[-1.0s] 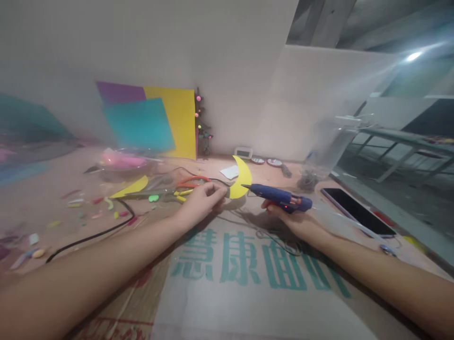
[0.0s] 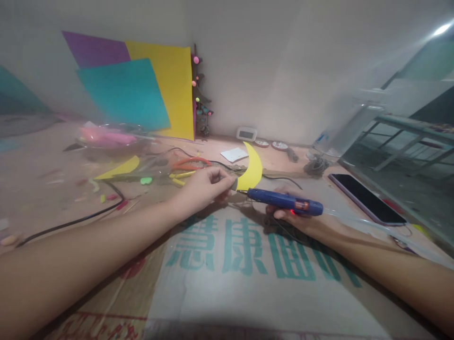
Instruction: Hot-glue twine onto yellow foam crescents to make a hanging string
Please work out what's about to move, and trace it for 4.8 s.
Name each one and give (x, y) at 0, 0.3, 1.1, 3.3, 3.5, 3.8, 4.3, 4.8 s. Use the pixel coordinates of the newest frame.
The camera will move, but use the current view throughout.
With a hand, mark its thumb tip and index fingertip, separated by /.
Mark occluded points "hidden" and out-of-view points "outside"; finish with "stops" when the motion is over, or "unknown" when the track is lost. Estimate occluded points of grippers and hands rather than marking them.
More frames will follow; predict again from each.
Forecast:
right hand: (268, 210)/(276, 209) (269, 209)/(279, 209) (267, 209)/(279, 210) (267, 205)/(279, 205) (269, 205)/(282, 207) (270, 203)/(282, 207) stops

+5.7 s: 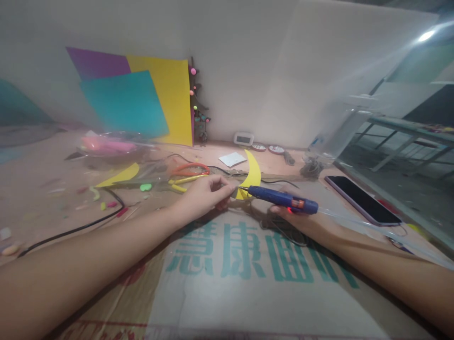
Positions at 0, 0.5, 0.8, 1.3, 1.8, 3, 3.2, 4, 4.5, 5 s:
blue hot glue gun: (283, 199) (315, 167) (306, 144) (276, 147) (257, 148) (253, 148) stops
yellow foam crescent: (254, 174) (253, 172) (262, 174) (259, 174) (246, 160) (260, 174) (261, 174) (265, 175) (259, 202) (268, 205)
length of brown twine: (275, 225) (277, 226) (276, 224) (272, 223) (270, 221) (245, 195) (247, 191) (245, 196) (245, 197) (253, 187)
left hand: (237, 187)/(229, 193) (236, 182)/(229, 189) (238, 187)/(232, 193) (238, 187)/(233, 193) (232, 178)/(229, 183) (238, 195)/(235, 199) (239, 197)/(235, 200) (239, 202)/(236, 206) (240, 205)/(238, 209) (237, 207)/(238, 208)
right hand: (269, 203)/(279, 207) (303, 174)/(291, 188) (300, 146)/(290, 160) unknown

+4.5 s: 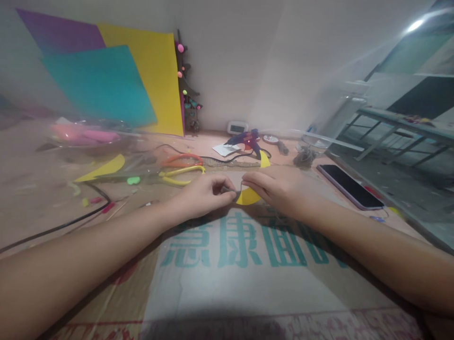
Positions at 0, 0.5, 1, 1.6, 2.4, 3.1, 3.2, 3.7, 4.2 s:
yellow foam crescent: (255, 192) (264, 194) (265, 173) (253, 155) (250, 158) (248, 162) (247, 163) (256, 154) (256, 154)
length of brown twine: (240, 187) (249, 177) (240, 176) (234, 178) (231, 179) (232, 182) (231, 183) (231, 177) (232, 177)
left hand: (236, 196)/(233, 200) (233, 197)/(234, 199) (232, 188)/(231, 189) (234, 179)/(227, 182) (239, 185)/(232, 191) (233, 182)/(227, 193) (233, 181)/(224, 195) (222, 167)/(217, 179) (226, 172)/(222, 173)
right hand: (251, 182)/(248, 182) (263, 162)/(261, 164) (257, 168)/(248, 162) (244, 177)/(249, 186) (240, 186)/(241, 193) (239, 187)/(239, 196) (239, 189)/(240, 198) (244, 180)/(248, 192) (243, 180)/(249, 192)

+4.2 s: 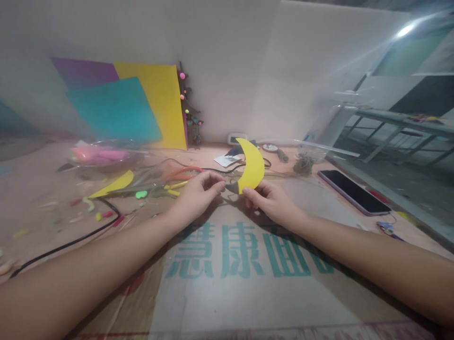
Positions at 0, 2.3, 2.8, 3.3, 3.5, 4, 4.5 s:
yellow foam crescent: (254, 165) (239, 169) (242, 169) (245, 166) (244, 163) (252, 167) (251, 169)
length of brown twine: (232, 188) (259, 203) (260, 203) (260, 203) (252, 193) (232, 189) (233, 190)
left hand: (226, 183)/(222, 184) (229, 187)/(226, 192) (230, 187)/(227, 192) (230, 188)/(228, 188) (227, 183)/(225, 186) (231, 189)/(229, 190) (231, 191)/(232, 176)

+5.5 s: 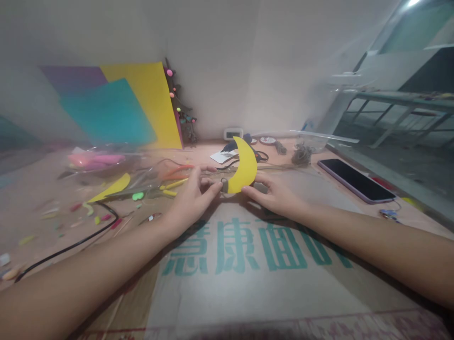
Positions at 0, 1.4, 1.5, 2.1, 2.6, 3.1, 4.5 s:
blue hot glue gun: (246, 141) (246, 141) (246, 141) (246, 141) (246, 141) (246, 141) (258, 137)
yellow foam crescent: (247, 166) (247, 177) (246, 179) (242, 221) (240, 210) stops
length of brown twine: (224, 185) (224, 184) (223, 185) (231, 188) (235, 193) (239, 201) (251, 201)
left hand: (222, 183)/(217, 174) (224, 180)/(222, 185) (224, 179)/(223, 185) (225, 191)/(227, 183) (221, 183)/(221, 179) (221, 183)/(224, 177) (223, 183)/(224, 184)
right hand: (243, 188)/(238, 188) (242, 195)/(233, 190) (241, 196)/(233, 191) (246, 192)/(231, 171) (246, 193)/(242, 196) (258, 170)/(255, 169) (253, 147)/(257, 156)

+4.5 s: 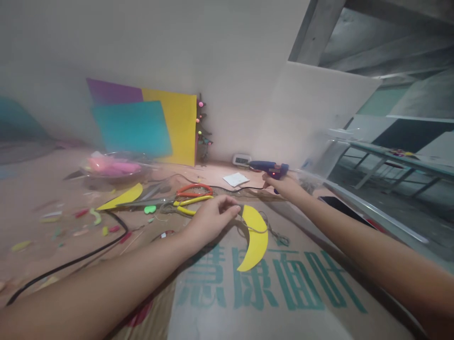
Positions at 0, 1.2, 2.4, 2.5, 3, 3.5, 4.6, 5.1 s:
blue hot glue gun: (270, 168) (288, 218) (287, 215) (287, 214) (285, 214) (283, 215) stops
yellow foam crescent: (257, 237) (263, 225) (261, 229) (260, 227) (256, 229) stops
length of brown twine: (266, 230) (255, 217) (259, 222) (259, 222) (257, 225) stops
left hand: (240, 208)/(239, 209) (235, 197)/(230, 213) (235, 201)/(229, 214) stops
right hand: (264, 176)/(266, 185) (276, 225)/(278, 226) (275, 221)/(275, 225) (277, 220)/(277, 227) (275, 220)/(281, 230) (273, 221)/(270, 222) (271, 223)/(272, 225) (271, 223)/(274, 227)

